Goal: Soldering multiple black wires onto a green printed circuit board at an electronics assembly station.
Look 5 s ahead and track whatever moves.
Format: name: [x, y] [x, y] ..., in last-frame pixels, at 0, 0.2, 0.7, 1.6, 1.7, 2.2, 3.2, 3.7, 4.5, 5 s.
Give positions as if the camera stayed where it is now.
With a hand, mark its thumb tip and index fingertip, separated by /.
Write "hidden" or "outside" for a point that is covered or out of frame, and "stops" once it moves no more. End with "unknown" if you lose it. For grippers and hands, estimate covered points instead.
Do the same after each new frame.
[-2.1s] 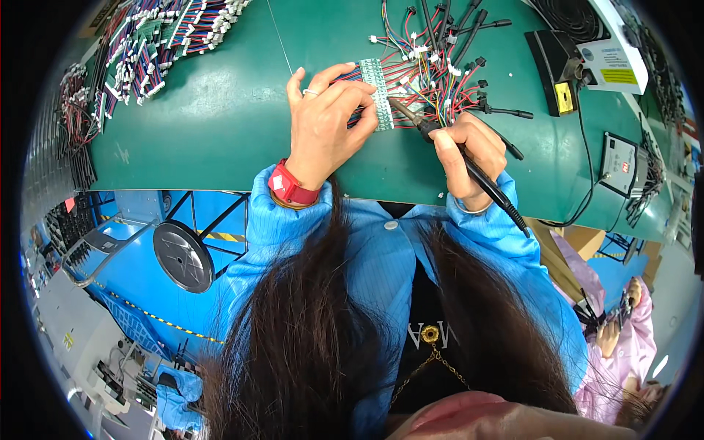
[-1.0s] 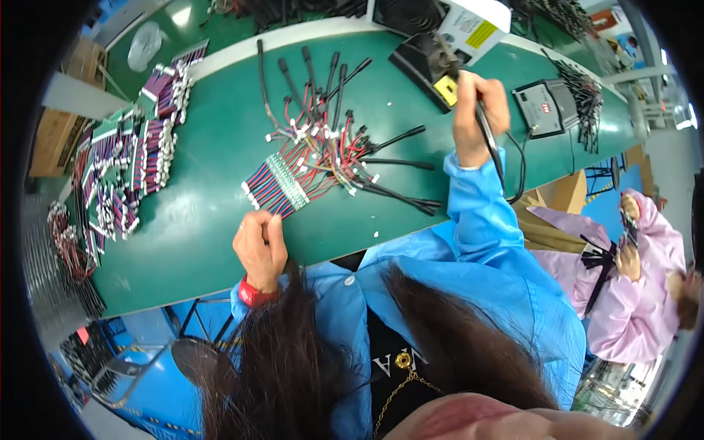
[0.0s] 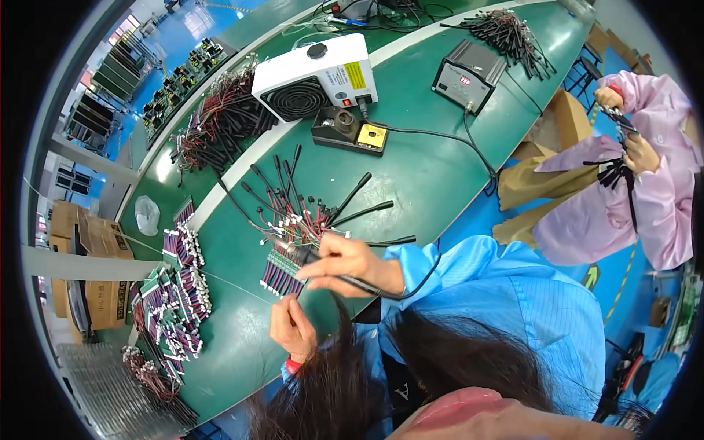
black soldering iron: [328, 269] [312, 295] [334, 283] [331, 239] [336, 243] [333, 247] stops
thin silver solder wire: [249, 293] [257, 305] [241, 293] [243, 286] [244, 286] stops
left hand: [296, 302]/[295, 302] [299, 310]/[301, 305] [338, 313]/[336, 306] [290, 282]/[288, 282] [294, 279]/[292, 281] [291, 276]/[291, 277] stops
right hand: [313, 284]/[300, 268] [304, 305]/[293, 297] [333, 310]/[330, 302] [335, 250]/[324, 235] [340, 250]/[327, 239] [328, 250]/[326, 246] unknown

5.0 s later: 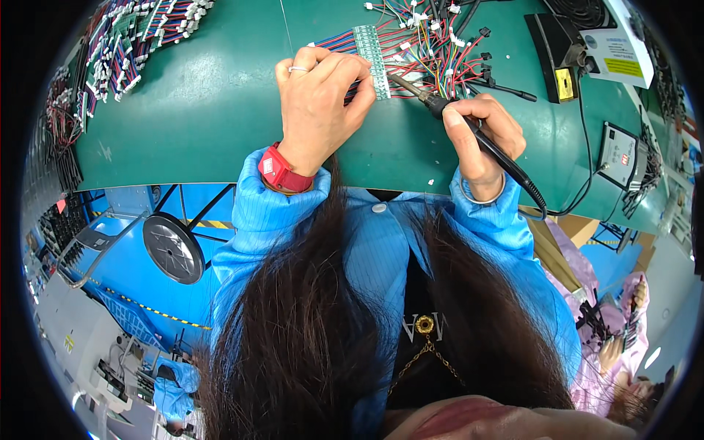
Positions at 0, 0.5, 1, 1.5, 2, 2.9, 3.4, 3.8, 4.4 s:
black soldering iron: [460, 121] [457, 119] [456, 120] [458, 126] [458, 126] [460, 125] [461, 125] [454, 134] [444, 144]
thin silver solder wire: [289, 38] [289, 38] [294, 40] [295, 37] [298, 40] [302, 36] [296, 40] [290, 103] [324, 142]
left hand: [364, 78]/[365, 77] [364, 78]/[367, 76] [368, 75]/[369, 76] [371, 77]/[374, 74] [368, 78]/[370, 74] [370, 75]/[372, 73] [368, 80]/[373, 74] [358, 119]/[365, 113] [403, 172]/[403, 164]

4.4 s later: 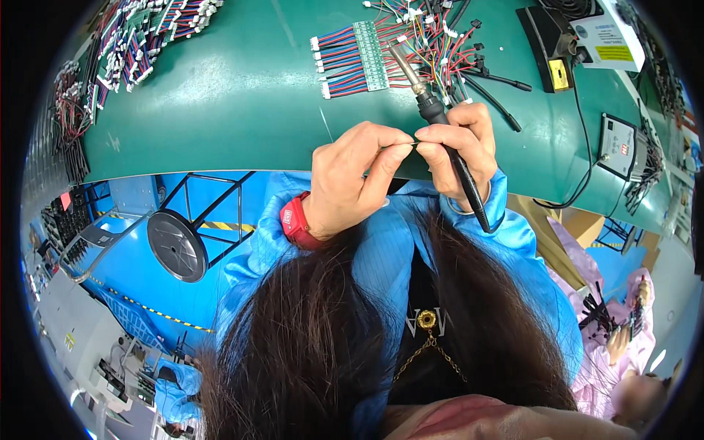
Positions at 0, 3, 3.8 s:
black soldering iron: [441, 126] [458, 116] [455, 117]
thin silver solder wire: [327, 125] [288, 34] [290, 34]
left hand: [402, 154]/[402, 147] [360, 73]/[360, 77] [361, 74]/[360, 78]
right hand: [408, 145]/[416, 132] [442, 113]/[444, 111] [437, 112]/[440, 111]

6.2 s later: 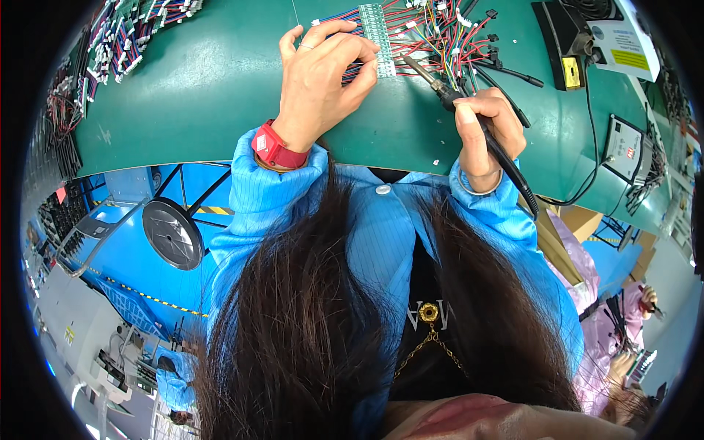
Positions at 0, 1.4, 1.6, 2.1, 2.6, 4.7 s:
black soldering iron: [469, 114] hidden hidden [481, 123] [450, 127] [462, 118]
thin silver solder wire: [296, 15] [298, 15] [297, 17] [301, 21] [323, 90] [282, 25]
left hand: [370, 61]/[367, 64] [371, 62]/[371, 64] [373, 62]/[373, 63] [371, 64]/[371, 65] [405, 136]/[411, 137] [363, 67]/[366, 72]

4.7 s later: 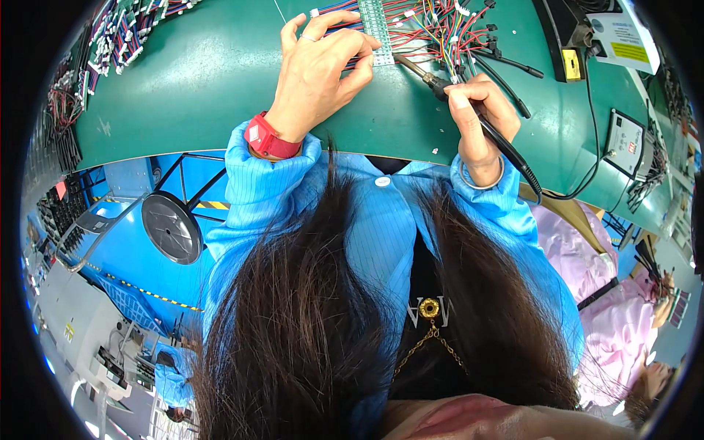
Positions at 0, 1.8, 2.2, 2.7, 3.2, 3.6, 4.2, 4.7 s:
black soldering iron: [462, 106] [462, 107] [463, 109] [462, 112] [461, 109] [461, 121] [460, 117] [459, 115]
right hand: [449, 100]/[447, 97] [448, 103]/[449, 100] [449, 106]/[450, 103] [445, 105]/[446, 101] [445, 105]/[446, 101] [449, 118]/[447, 112] unknown

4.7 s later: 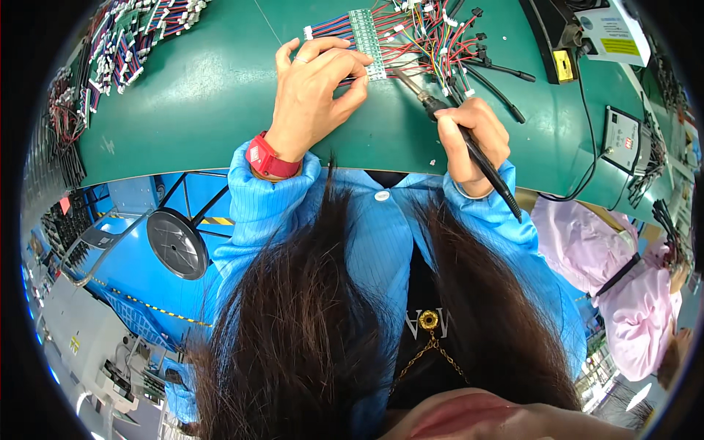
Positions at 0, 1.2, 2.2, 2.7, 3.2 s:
black soldering iron: [453, 125] [545, 99] [514, 129] [512, 127] [476, 113]
thin silver solder wire: [274, 31] [284, 21] [322, 27] [323, 28] hidden
left hand: [360, 77]/[359, 80] [357, 83]/[356, 84] [411, 83]/[412, 86] [409, 82]/[411, 87] unknown
right hand: [445, 124]/[442, 118] [540, 88]/[545, 79] [502, 121]/[502, 117] [500, 119]/[501, 115] [461, 110]/[463, 104]

